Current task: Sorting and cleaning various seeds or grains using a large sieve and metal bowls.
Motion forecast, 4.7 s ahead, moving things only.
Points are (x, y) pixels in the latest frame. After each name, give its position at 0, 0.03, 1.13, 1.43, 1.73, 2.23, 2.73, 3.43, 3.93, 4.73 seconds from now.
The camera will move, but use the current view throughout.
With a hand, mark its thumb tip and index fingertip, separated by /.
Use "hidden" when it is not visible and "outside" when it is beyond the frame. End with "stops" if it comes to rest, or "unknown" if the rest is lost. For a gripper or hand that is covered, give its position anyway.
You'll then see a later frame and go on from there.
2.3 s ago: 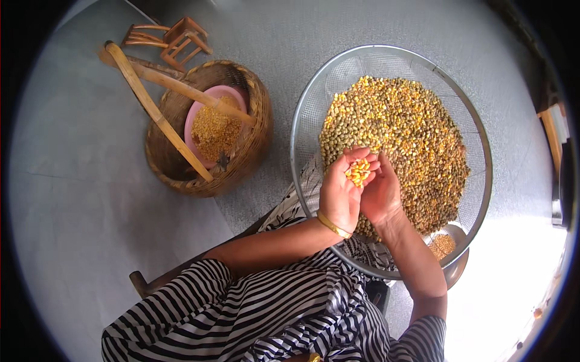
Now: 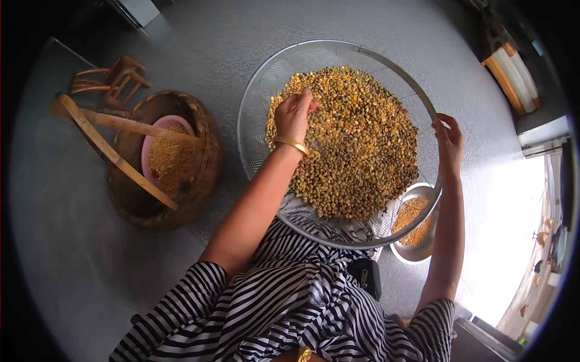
handful of yellow corn kernels: hidden hidden hidden hidden hidden (329, 144) (326, 142) (328, 144) (326, 143) (315, 150)
left hand: (315, 96)/(312, 98) (312, 96)/(310, 98) (329, 129)/(336, 129) (324, 130)/(333, 130) (326, 130)/(333, 131) (326, 131)/(335, 131) (325, 132)/(334, 131) (326, 131)/(336, 132) (325, 132)/(334, 132) (315, 138)/(322, 135)
right hand: (439, 124)/(438, 115) (427, 122)/(426, 115) (353, 123)/(351, 123) (369, 124)/(368, 123) (358, 133)/(360, 129) (349, 133)/(351, 130) (354, 135)/(357, 132) (355, 133)/(357, 126) (354, 133)/(356, 130) (342, 136)/(344, 130)

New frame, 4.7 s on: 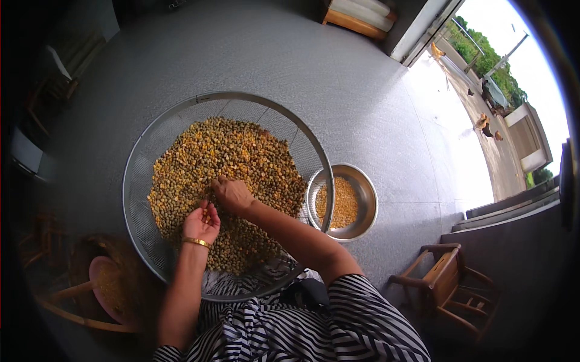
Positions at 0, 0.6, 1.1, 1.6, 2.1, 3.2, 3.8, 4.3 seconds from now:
handful of yellow corn kernels: (206, 217) (211, 218) (212, 220) (220, 221) (211, 222) (205, 218) (201, 218) (213, 218)
left hand: (200, 207)/(204, 202) (205, 207)/(210, 201) (206, 210)/(211, 203) (213, 210)/(219, 204) (206, 211)/(212, 205) (197, 207)/(203, 200) (192, 207)/(196, 199) (206, 208)/(211, 202)
right hand: (220, 192)/(219, 186) (222, 195)/(221, 191) (223, 196)/(222, 191) (221, 198)/(221, 193) (214, 179)/(216, 182) (220, 200)/(219, 172) (233, 190)/(231, 189) (231, 176)/(233, 175)

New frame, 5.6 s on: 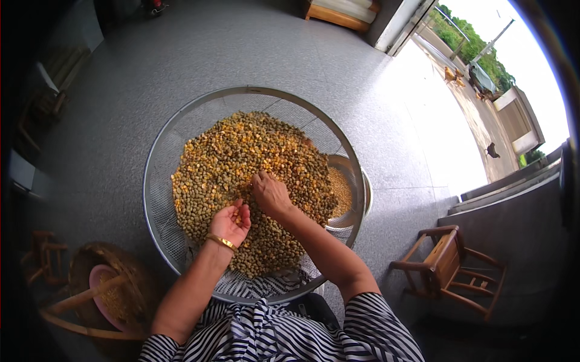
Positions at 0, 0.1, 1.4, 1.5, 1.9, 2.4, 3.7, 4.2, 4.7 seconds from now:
right hand: (259, 187)/(258, 183) (259, 187)/(258, 183) (265, 185)/(267, 181) (264, 184)/(267, 181) (254, 192)/(254, 190) (253, 191)/(254, 189) (254, 195)/(254, 193) (252, 197)/(253, 194) (250, 195)/(249, 190)

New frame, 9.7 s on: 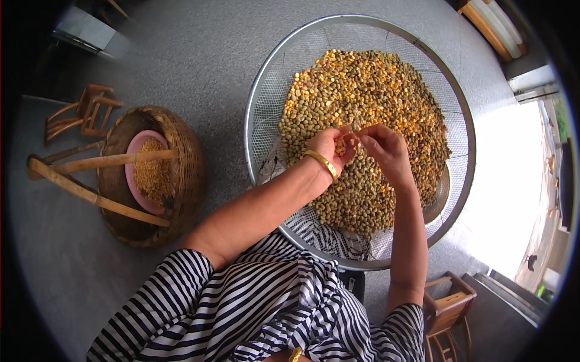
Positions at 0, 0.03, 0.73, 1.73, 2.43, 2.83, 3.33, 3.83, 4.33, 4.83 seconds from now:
right hand: (365, 141)/(362, 138) (365, 141)/(363, 136) (366, 139)/(367, 136) (361, 142)/(366, 140) (360, 144)/(363, 142) (365, 140)/(367, 137) (362, 144)/(366, 143) (361, 143)/(366, 142) (374, 142)/(374, 138) (388, 151)/(389, 148)

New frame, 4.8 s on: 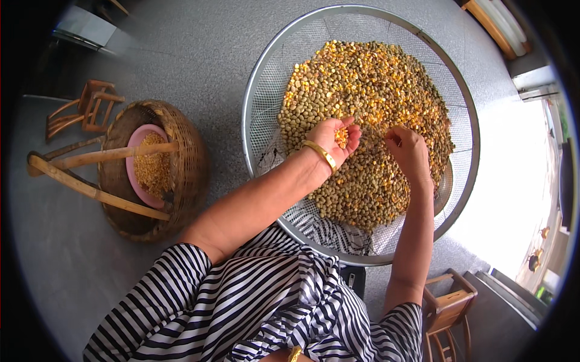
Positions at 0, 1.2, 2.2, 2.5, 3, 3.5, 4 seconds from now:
right hand: (390, 144)/(391, 141) (375, 137)/(377, 136) (380, 137)/(383, 136) (372, 139)/(376, 137) (378, 136)/(381, 135) (374, 144)/(376, 142) (367, 146)/(370, 141)

